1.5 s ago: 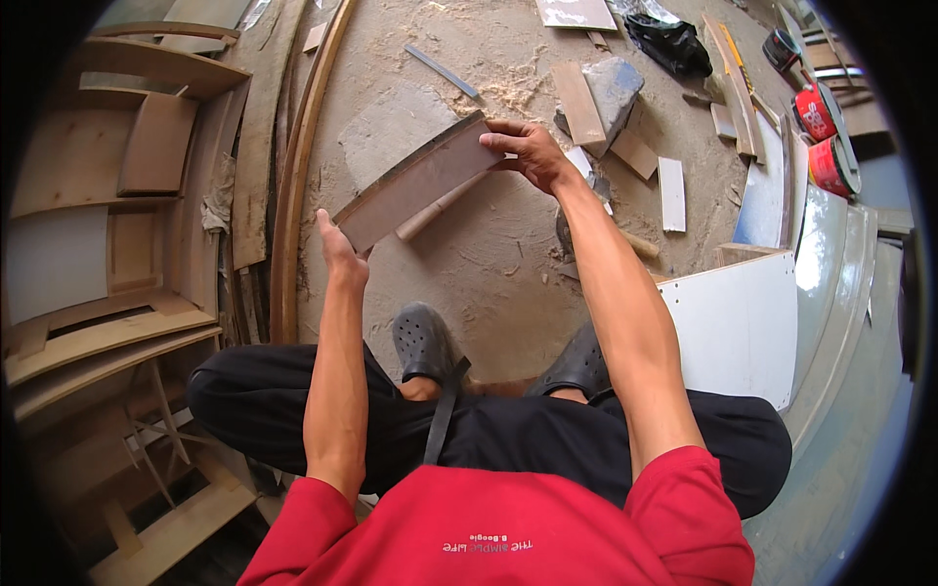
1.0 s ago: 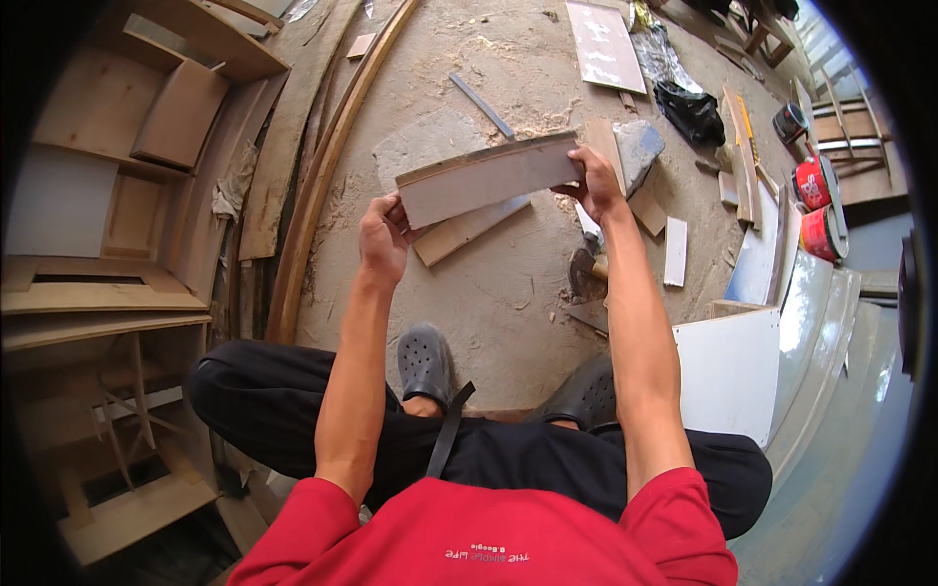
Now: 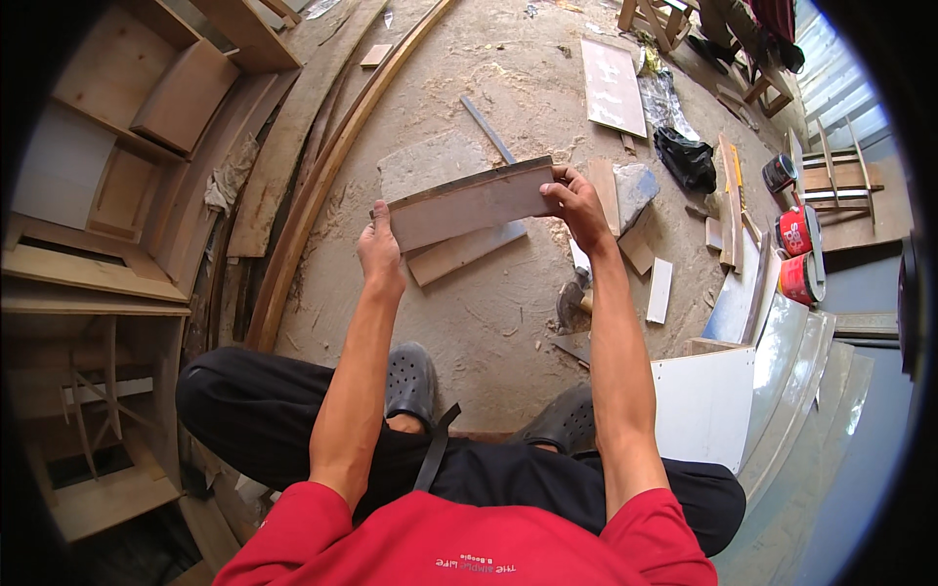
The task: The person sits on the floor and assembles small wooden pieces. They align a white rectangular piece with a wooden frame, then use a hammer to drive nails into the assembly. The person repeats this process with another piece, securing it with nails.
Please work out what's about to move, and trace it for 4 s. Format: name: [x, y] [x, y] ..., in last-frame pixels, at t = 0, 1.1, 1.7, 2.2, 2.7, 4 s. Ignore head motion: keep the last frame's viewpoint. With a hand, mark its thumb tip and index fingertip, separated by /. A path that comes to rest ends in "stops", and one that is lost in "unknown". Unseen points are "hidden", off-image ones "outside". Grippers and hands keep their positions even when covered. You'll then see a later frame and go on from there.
wooden assembly with glossy white panel: [469, 205] [485, 208] [469, 227] [460, 226] [469, 249] [485, 236]
left hand: [379, 200]/[398, 216] [420, 235]/[417, 244] [415, 222]/[388, 229] [412, 208]/[384, 202] [422, 233]/[397, 232] [443, 280]/[439, 283]
right hand: [546, 185]/[541, 175] [559, 214]/[556, 222] [535, 262]/[538, 267] [523, 274]/[525, 289] [517, 250]/[535, 256] [537, 199]/[559, 185]

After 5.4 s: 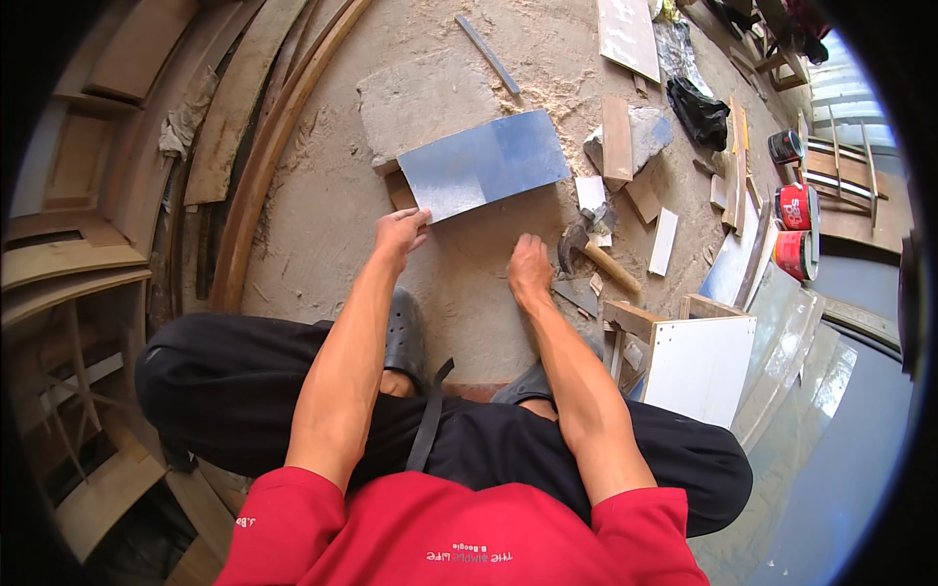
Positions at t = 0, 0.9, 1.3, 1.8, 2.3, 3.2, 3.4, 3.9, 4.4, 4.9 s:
right hand: [520, 250]/[521, 245] [433, 207]/[433, 201] [434, 200]/[433, 197] [433, 198]/[432, 195] [432, 206]/[430, 201] [435, 210]/[430, 206] [436, 210]/[430, 206] [435, 212]/[429, 206] [444, 215]/[429, 205] [444, 202]/[438, 193]

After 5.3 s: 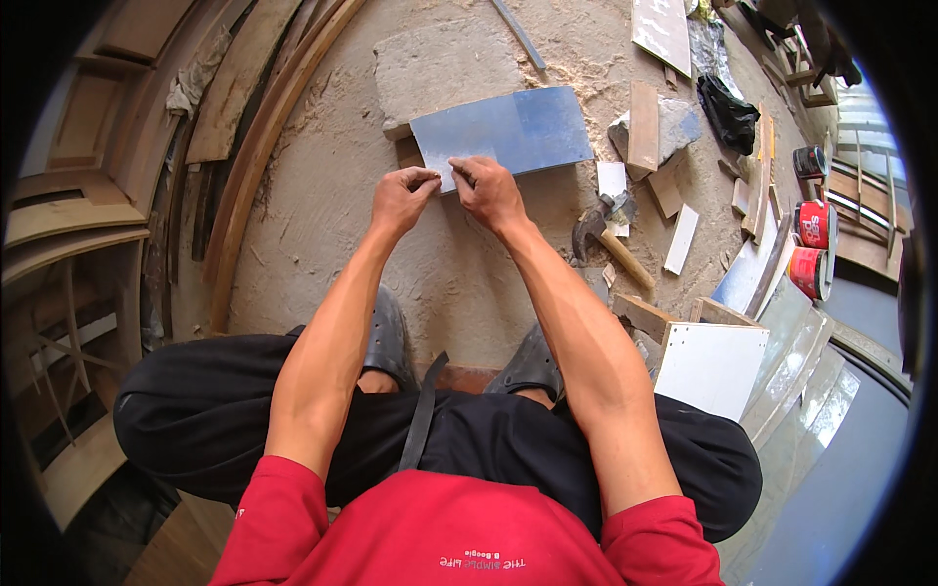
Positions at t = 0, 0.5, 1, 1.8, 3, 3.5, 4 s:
claw hammer with wooden handle: [611, 243] [611, 243] [611, 242] [611, 243] [449, 220] [419, 219] [420, 208]
right hand: [457, 172]/[453, 162] [594, 186]/[600, 195] [610, 246]/[628, 239] [599, 245]/[614, 233] [469, 213]/[479, 201] [466, 214]/[471, 207] [466, 208]/[471, 193]

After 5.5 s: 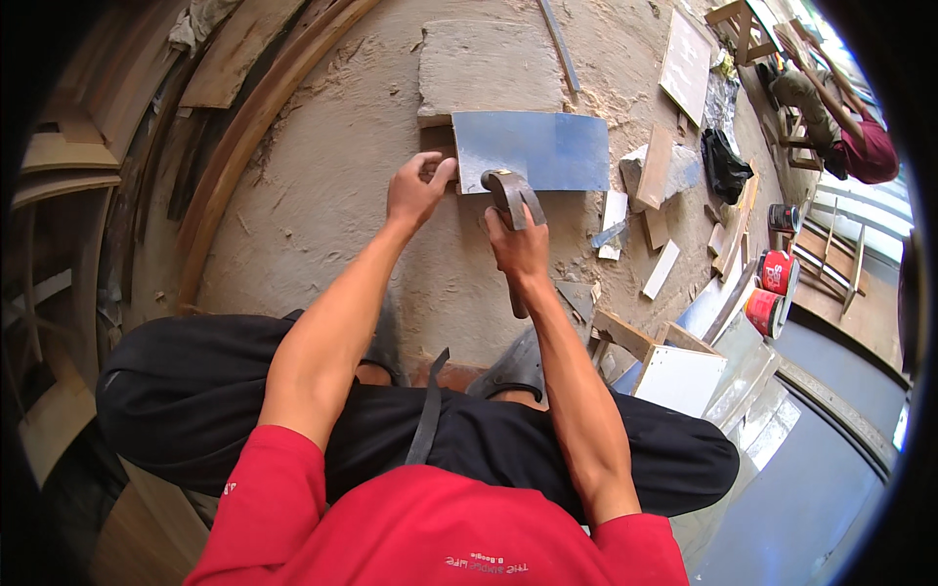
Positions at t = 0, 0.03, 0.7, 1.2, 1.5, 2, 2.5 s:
left hand: [453, 166]/[441, 163] [456, 163]/[443, 157] [470, 162]/[460, 159] [469, 162]/[461, 158] [467, 161]/[459, 159] [477, 158]/[462, 146] [490, 128]/[467, 145]
right hand: [491, 211]/[497, 205] [491, 210]/[496, 203] [495, 206]/[500, 204] [483, 211]/[488, 211] [494, 223]/[491, 240] [492, 214]/[498, 233] [503, 214]/[508, 232]

